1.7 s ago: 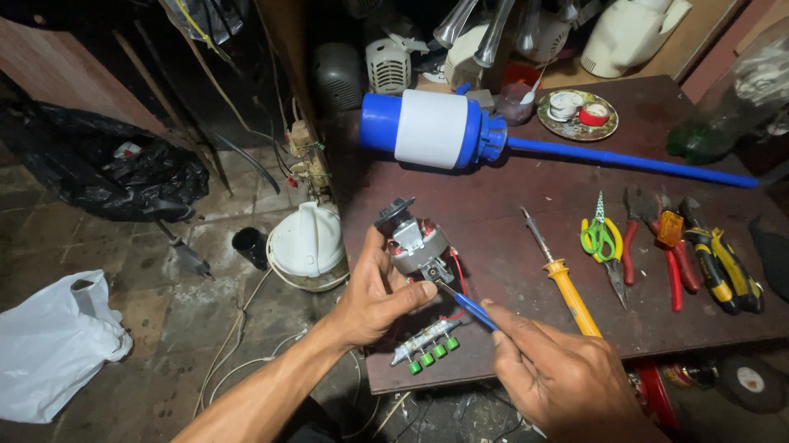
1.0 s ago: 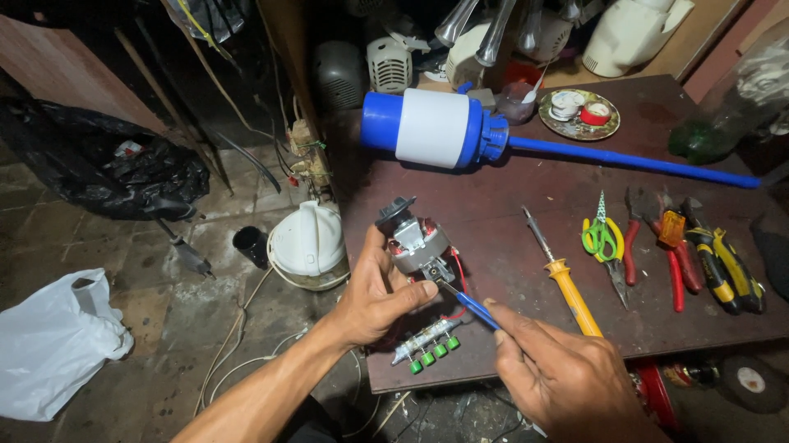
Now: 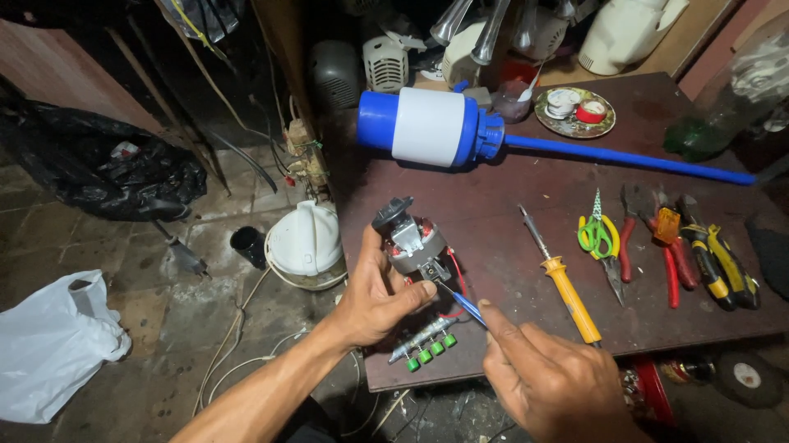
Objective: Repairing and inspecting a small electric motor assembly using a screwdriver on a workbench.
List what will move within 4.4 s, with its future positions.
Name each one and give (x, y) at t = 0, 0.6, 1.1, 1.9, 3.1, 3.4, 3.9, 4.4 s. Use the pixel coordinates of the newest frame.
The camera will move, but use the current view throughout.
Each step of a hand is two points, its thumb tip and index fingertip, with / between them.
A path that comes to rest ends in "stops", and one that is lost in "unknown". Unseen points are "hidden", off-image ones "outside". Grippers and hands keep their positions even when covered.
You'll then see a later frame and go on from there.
blue utility knife: (473, 311) (470, 310) (478, 310) (473, 312) (491, 319) (504, 316) (508, 308) (485, 284)
right hand: (497, 337)/(485, 306) (492, 339)/(482, 308) (504, 338)/(489, 304) (494, 341)/(483, 307) (508, 338)/(490, 302) (521, 333)/(506, 301) (516, 324)/(499, 293) (457, 298)/(467, 271)

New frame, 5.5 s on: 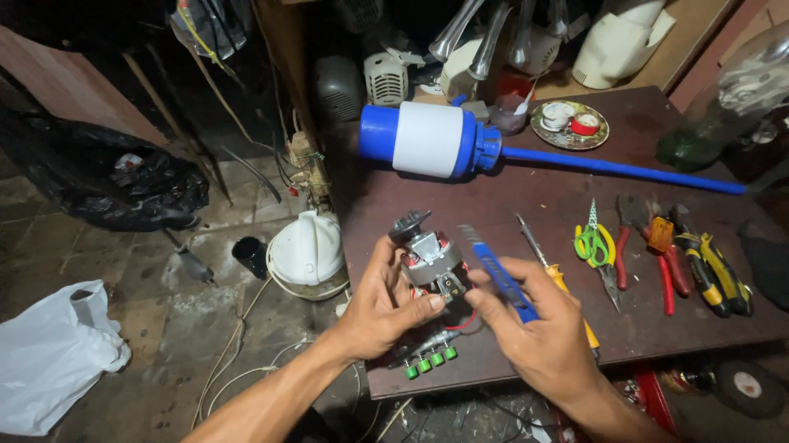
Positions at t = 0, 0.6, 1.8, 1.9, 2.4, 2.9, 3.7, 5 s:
small electric motor with wired switch: (429, 257) (414, 245) (472, 284) (474, 283) (465, 276) (453, 267) (442, 267) (464, 320)
blue utility knife: (501, 277) (487, 298) hidden hidden hidden (505, 315) stops
left hand: (440, 300)/(428, 240) (433, 283)/(404, 223) (451, 317)/(442, 257) (451, 318)/(445, 257) (459, 324)/(442, 247) (475, 308)/(440, 245) (446, 301)/(417, 233) (448, 309)/(450, 314)
right hand: (472, 297)/(480, 271) (499, 324)/(502, 315) (450, 316)/(471, 263) (451, 316)/(472, 263) (456, 313)/(464, 252) (461, 327)/(472, 273) (482, 304)/(482, 275) (480, 331)/(471, 317)

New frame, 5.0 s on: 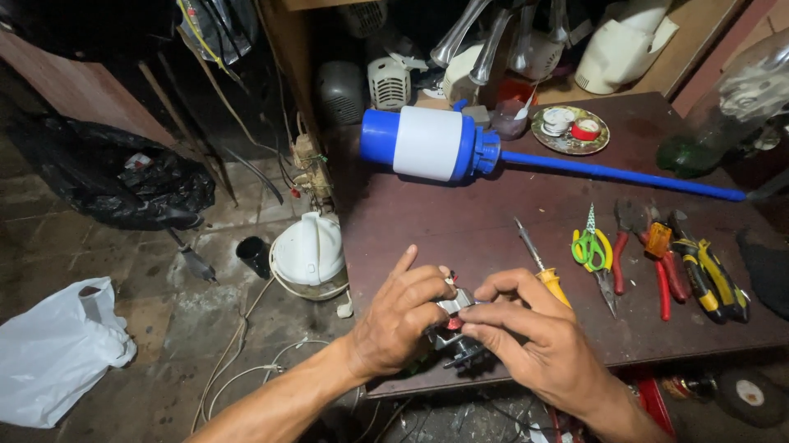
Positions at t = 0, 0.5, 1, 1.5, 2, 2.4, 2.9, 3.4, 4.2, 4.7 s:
small electric motor with wired switch: (454, 320) (450, 320) (447, 312) (430, 279) (422, 246) (424, 239) (427, 238) (423, 244) stops
left hand: (439, 309)/(441, 314) (449, 313)/(434, 299) (428, 314)/(430, 287) (436, 308)/(417, 249) (429, 280)/(401, 223) (431, 270)/(406, 219) (439, 267)/(408, 226) (361, 257)/(335, 230) (294, 322)/(279, 302) (353, 377)/(346, 346)
right hand: (469, 331)/(461, 317) (505, 310)/(473, 313) (503, 306)/(466, 305) (511, 300)/(485, 283) (565, 304)/(547, 285) (588, 328)/(578, 308) (608, 328)/(600, 308) outside outside outside/(486, 435)

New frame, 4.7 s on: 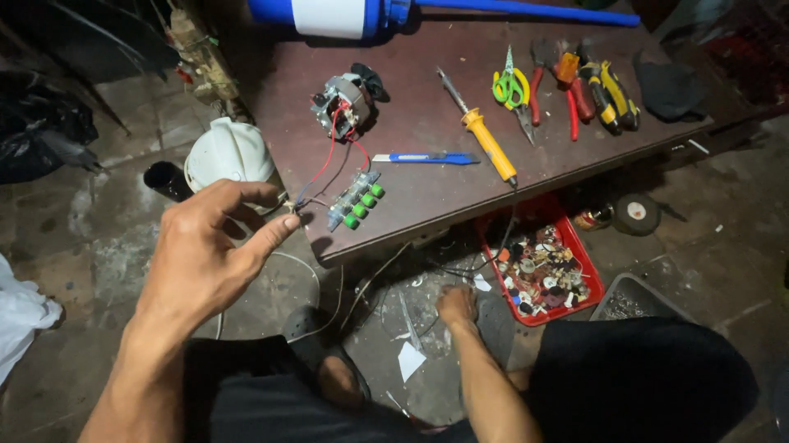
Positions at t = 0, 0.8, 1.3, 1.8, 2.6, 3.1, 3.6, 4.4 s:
thin gray strip: (409, 320) (420, 312) (417, 218) (367, 156) (461, 114) (443, 114) (466, 124) (425, 165)
left hand: (293, 222)/(279, 197) (399, 305)/(397, 247) (388, 219)/(392, 203) (356, 153)/(364, 177) (408, 160)/(388, 189) (375, 118)/(338, 98) (373, 125)/(332, 77) (375, 139)/(315, 81)
right hand: (444, 300)/(440, 293) (449, 310)/(442, 318) (464, 226)/(460, 239) (418, 157)/(410, 94) (461, 120)/(450, 93) (429, 123)/(432, 101) (468, 113)/(453, 96) (417, 161)/(402, 188)

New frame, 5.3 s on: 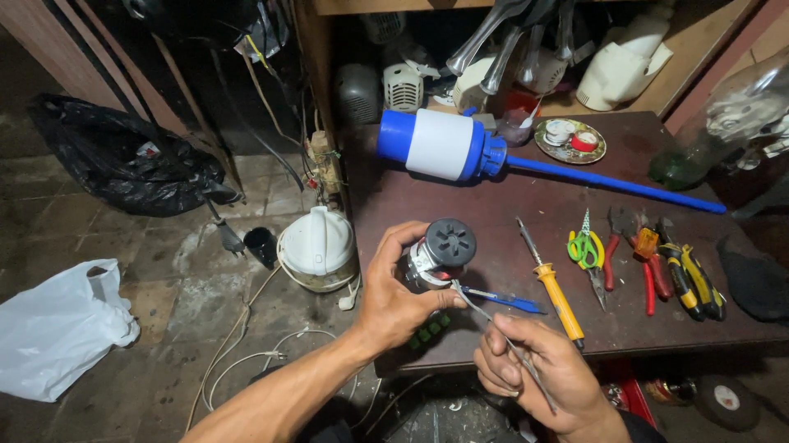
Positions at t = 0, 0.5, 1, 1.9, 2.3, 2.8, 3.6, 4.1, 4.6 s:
small electric motor with wired switch: (439, 257) (438, 255) (440, 258) (448, 263) (448, 265) (456, 268) (440, 265) (425, 253) (417, 247)
thin gray strip: (501, 336) (502, 338) (515, 332) (494, 338) (471, 307) (474, 300) (481, 291) (471, 293) (463, 289)
yellow-handled needle-nose pliers: (593, 265) (593, 265) (593, 265) (593, 265) (593, 265) (593, 265) (593, 265) (592, 269) (612, 284)
left hand: (467, 302)/(430, 229) (466, 297)/(426, 229) (468, 301)/(428, 231) (472, 312)/(438, 239) (470, 315)/(438, 240) (475, 317)/(446, 244) (459, 298)/(435, 242) (448, 287)/(416, 230) (441, 279)/(410, 226)
right hand: (497, 315)/(496, 352) (495, 318)/(497, 357) (508, 310)/(509, 344) (486, 320)/(473, 343) (480, 317)/(478, 329) (479, 316)/(470, 316) (576, 271)/(571, 262) (602, 248)/(596, 240) (623, 303)/(619, 277)

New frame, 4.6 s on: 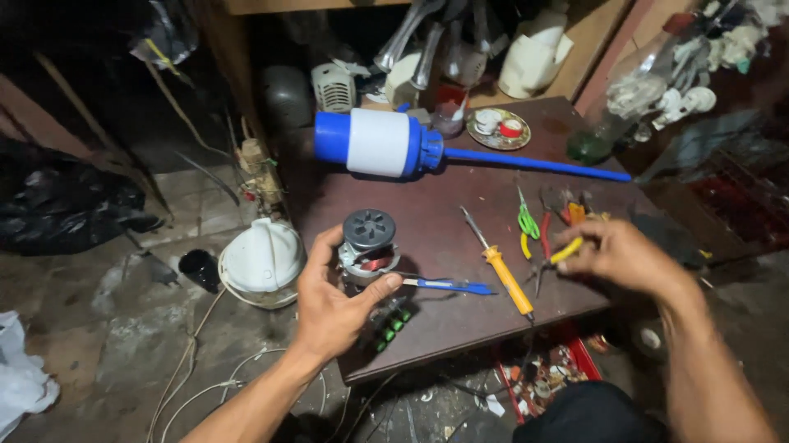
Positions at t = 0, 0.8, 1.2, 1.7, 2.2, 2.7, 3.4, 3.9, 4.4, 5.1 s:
small electric motor with wired switch: (369, 246) (372, 248) (374, 249) (382, 255) (392, 263) (395, 264) (387, 260) (388, 258) (391, 258) (383, 248)
thin gray strip: (419, 281) (420, 280) (420, 282) (429, 290) (444, 300) (435, 298) (440, 289) (446, 303) (439, 309) (406, 292)
yellow-handled needle-nose pliers: (550, 255) (574, 223) (614, 216) (534, 249) (446, 255) (430, 264) (430, 264) (433, 258) (430, 257) (439, 257)
left hand: (397, 275)/(359, 226) (398, 276)/(360, 231) (400, 276)/(362, 231) (408, 284)/(372, 238) (418, 290)/(383, 242) (420, 291)/(385, 243) (416, 289)/(378, 243) (417, 285)/(381, 242) (414, 284)/(391, 240) (396, 277)/(387, 231)
right hand: (561, 271)/(555, 248) (595, 227)/(582, 217) (638, 217)/(608, 198) (516, 261)/(505, 259) (518, 258)/(461, 211) (472, 260)/(450, 224) (464, 263)/(468, 266) (468, 269)/(460, 251) (463, 266)/(449, 245) (460, 267)/(454, 252)

